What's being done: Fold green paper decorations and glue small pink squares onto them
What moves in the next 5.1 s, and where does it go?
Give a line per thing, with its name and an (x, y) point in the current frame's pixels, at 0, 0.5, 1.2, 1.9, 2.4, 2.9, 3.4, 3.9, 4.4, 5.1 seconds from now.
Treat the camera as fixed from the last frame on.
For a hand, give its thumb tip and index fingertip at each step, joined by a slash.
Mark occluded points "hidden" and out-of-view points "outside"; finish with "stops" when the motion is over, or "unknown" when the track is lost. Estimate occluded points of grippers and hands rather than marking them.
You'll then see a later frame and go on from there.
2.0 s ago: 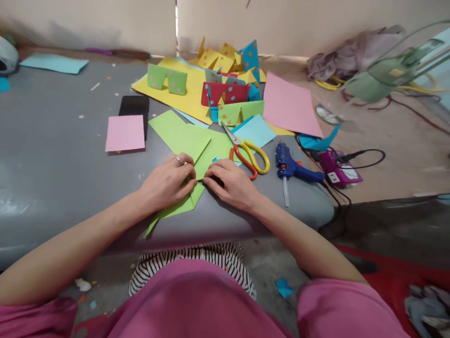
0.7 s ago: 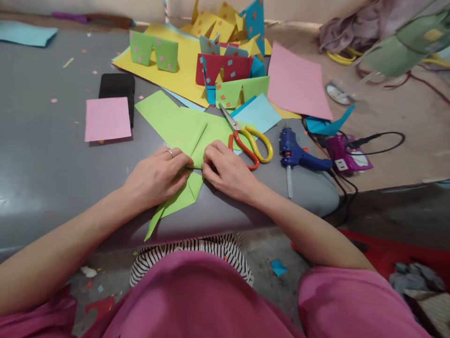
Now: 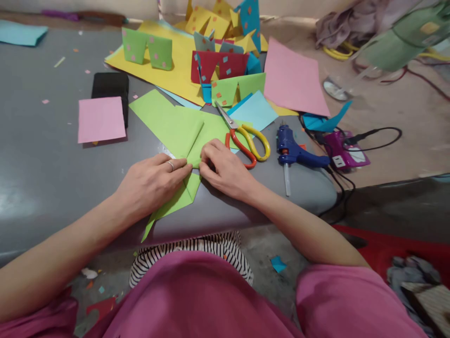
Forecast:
folded green paper glasses: (183, 177) (183, 179) (183, 178) (183, 179) (184, 179) (185, 176) (186, 176) (178, 173) (165, 183) (168, 196)
left hand: (182, 173)/(187, 172) (182, 173)/(186, 171) (181, 171)/(187, 175) (180, 173)/(186, 170) (182, 175)/(187, 168) (182, 174)/(189, 165) (179, 177)/(187, 163) (183, 198)/(183, 185) (143, 203)/(150, 196) (154, 206)/(152, 198)
right hand: (203, 161)/(208, 165) (200, 164)/(208, 170) (204, 162)/(206, 167) (210, 175)/(197, 168) (209, 178)/(198, 168) (208, 176)/(201, 170) (209, 177)/(200, 171) (214, 168)/(199, 159) (192, 177)/(182, 168) (172, 202)/(175, 198)

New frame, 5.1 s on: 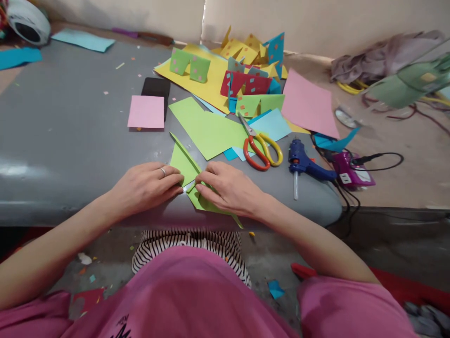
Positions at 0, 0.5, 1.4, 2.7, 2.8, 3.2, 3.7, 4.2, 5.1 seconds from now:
left hand: (182, 186)/(179, 181) (178, 180)/(175, 184) (178, 174)/(174, 177) (179, 173)/(174, 178) (178, 173)/(173, 178) (176, 174)/(173, 178) (178, 174)/(174, 177) (174, 178)/(173, 180) (176, 173)/(173, 178)
right hand: (198, 185)/(197, 185) (199, 179)/(192, 176) (193, 176)/(192, 179) (191, 172)/(194, 177) (194, 171)/(196, 176) (206, 175)/(196, 174) (203, 180)/(191, 177) (202, 180)/(192, 178) (197, 180)/(193, 178)

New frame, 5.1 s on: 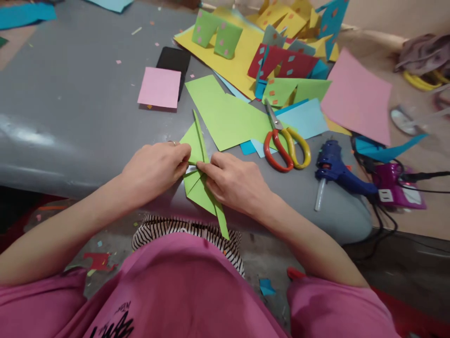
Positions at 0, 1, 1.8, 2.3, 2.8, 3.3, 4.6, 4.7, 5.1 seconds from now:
folded green paper glasses: (200, 170) (196, 166) (196, 164) (195, 165) (202, 163) (218, 167) (215, 164) stops
left hand: (184, 161)/(180, 166) (179, 171)/(178, 168) (173, 184)/(183, 166) (184, 189)/(188, 167) (193, 188)/(193, 170) (220, 197)/(219, 166) (221, 209)/(218, 166) (219, 209)/(218, 167) (208, 219)/(218, 180)
right hand: (206, 172)/(201, 169) (206, 174)/(199, 170) (207, 175)/(199, 171) (207, 175)/(199, 169) (222, 175)/(220, 160) (235, 180)/(230, 174) (228, 173)/(219, 165) stops

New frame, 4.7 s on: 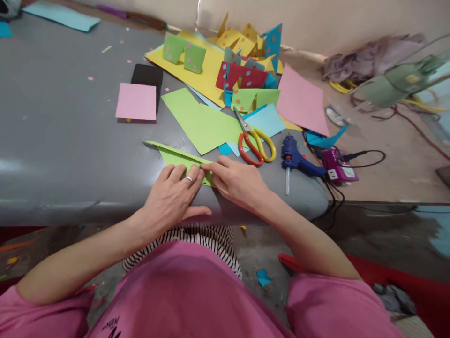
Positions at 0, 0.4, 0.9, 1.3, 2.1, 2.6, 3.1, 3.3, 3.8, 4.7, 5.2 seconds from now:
folded green paper glasses: (199, 166) (197, 168) (202, 168) (211, 175) (224, 151) (224, 151) (226, 152) (224, 152) (224, 155) (231, 162) (229, 155)
left hand: (208, 207)/(202, 169) (199, 218)/(204, 181) (184, 156)/(189, 147) (213, 163)/(204, 169) (238, 175)/(224, 165) (229, 168)/(222, 165) (235, 164)/(231, 161) (232, 165)/(231, 162) (229, 163)/(229, 166) (233, 164)/(222, 169) (222, 161)/(216, 166)
right hand: (210, 173)/(203, 167) (210, 174)/(202, 166) (230, 168)/(226, 165) (249, 150)/(234, 148) (229, 171)/(224, 178) (229, 168)/(226, 169) (227, 169)/(220, 162) (227, 168)/(220, 164) (228, 170)/(221, 169) (230, 166)/(228, 163) (228, 170)/(229, 160)

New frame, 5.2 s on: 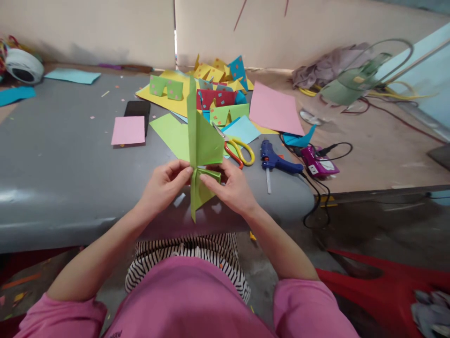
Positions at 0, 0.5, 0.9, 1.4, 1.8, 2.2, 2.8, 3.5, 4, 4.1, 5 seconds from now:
folded green paper glasses: (201, 162) (211, 175) (201, 170) (193, 175) (189, 179) (166, 119) (186, 181) (186, 182) (186, 183) (187, 182) (190, 177)
left hand: (194, 168)/(193, 173) (191, 182)/(206, 175) (171, 167)/(173, 157) (183, 174)/(180, 176) (168, 178)/(156, 173) (154, 148)/(114, 117) (185, 205)/(193, 192) (179, 204)/(179, 175) (175, 202)/(186, 192) (175, 199)/(188, 191) (178, 197)/(176, 199)
right hand: (202, 175)/(203, 166) (200, 186)/(195, 188) (208, 168)/(210, 184) (194, 167)/(210, 178) (186, 172)/(200, 173) (184, 125)/(180, 128) (203, 186)/(191, 181) (206, 200)/(192, 191) (200, 209)/(192, 199) (200, 202)/(193, 197) (199, 197)/(194, 197)

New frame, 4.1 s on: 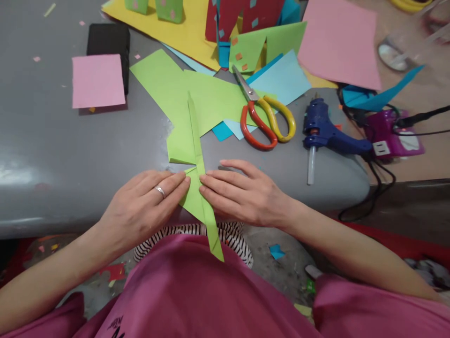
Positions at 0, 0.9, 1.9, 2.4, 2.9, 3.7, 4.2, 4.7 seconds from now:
folded green paper glasses: (193, 170) (196, 161) (194, 158) (192, 156) (189, 157) (182, 124) (187, 133) (190, 137)
left hand: (176, 193)/(194, 183) (180, 191)/(178, 193) (170, 201)/(178, 192) (177, 206)/(189, 192) (184, 199)/(192, 183) (127, 114)/(151, 128) (146, 136)/(149, 145) (146, 129)/(144, 134)
right hand: (211, 199)/(201, 191) (210, 192)/(202, 191) (206, 183)/(214, 189) (205, 184)/(209, 176) (203, 192)/(195, 184) (142, 92)/(150, 111) (135, 117)/(137, 121) (147, 122)/(158, 128)

